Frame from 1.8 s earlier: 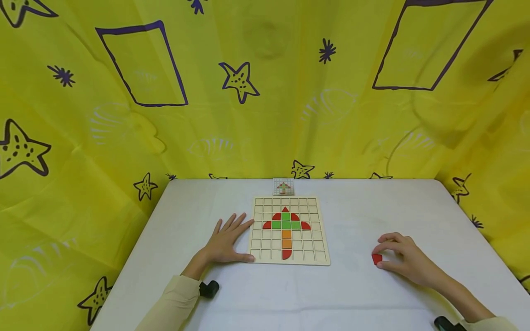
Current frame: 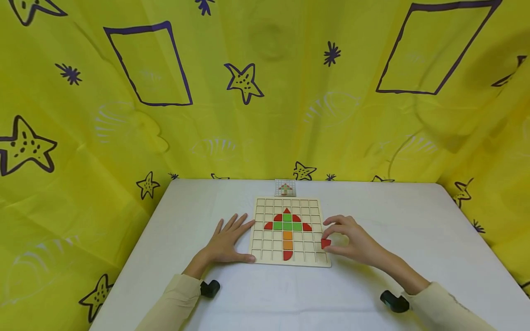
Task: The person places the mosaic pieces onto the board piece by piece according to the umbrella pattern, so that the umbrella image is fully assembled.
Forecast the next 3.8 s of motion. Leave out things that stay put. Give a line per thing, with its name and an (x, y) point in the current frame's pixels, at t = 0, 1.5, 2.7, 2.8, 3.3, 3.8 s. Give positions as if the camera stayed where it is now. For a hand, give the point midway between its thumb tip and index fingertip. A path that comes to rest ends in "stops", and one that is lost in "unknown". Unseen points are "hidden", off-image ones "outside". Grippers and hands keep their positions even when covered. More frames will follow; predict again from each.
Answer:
red quarter-circle mosaic piece: (325, 243) (293, 247) (278, 254) stops
right hand: (330, 247) (296, 251) (283, 258) stops

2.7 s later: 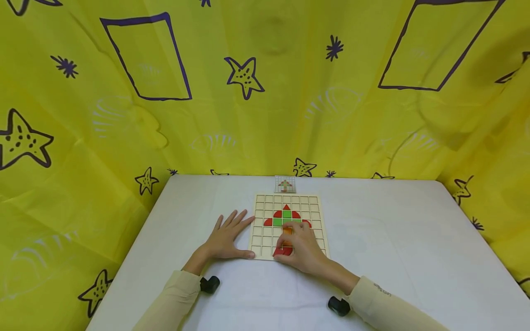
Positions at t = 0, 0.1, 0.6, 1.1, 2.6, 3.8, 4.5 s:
right hand: (283, 255) (282, 255) (281, 256) (283, 256) (282, 254) (285, 255) (293, 254)

